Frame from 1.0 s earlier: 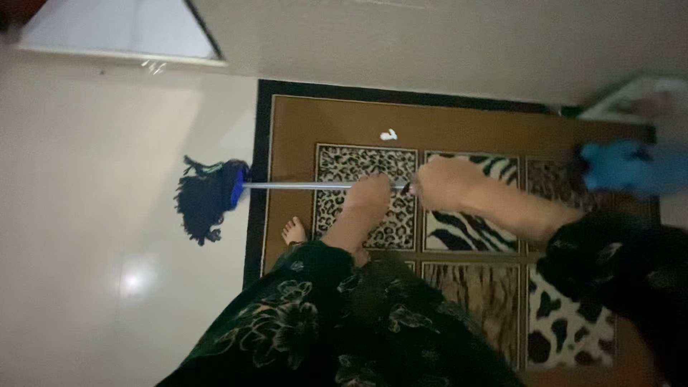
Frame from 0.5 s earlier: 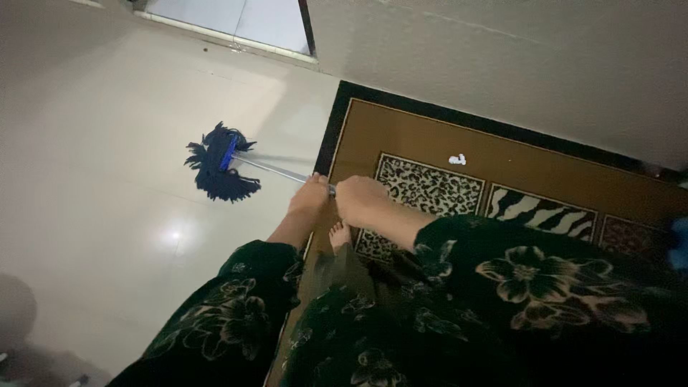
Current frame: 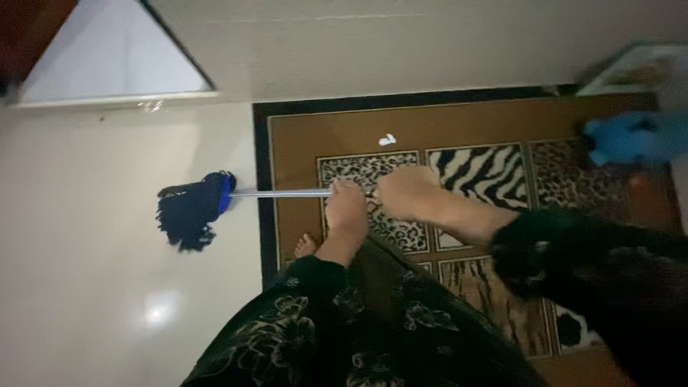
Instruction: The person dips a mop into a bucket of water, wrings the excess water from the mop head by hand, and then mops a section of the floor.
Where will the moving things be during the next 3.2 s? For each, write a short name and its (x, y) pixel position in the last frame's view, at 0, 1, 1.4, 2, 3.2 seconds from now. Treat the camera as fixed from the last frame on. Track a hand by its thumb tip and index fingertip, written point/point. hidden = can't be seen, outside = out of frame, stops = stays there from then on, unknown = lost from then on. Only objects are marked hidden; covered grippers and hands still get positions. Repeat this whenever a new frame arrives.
blue string mop with metal handle: (243, 195) (141, 136) (168, 118) (238, 73) (252, 38)
left hand: (358, 213)/(345, 184) (244, 152)/(232, 141) (275, 126)/(252, 117) (349, 97)/(337, 68) (352, 65)/(349, 60)
right hand: (387, 198)/(404, 204) (245, 144)/(261, 148) (277, 107)/(289, 110) (373, 62)/(388, 65) (393, 34)/(394, 34)

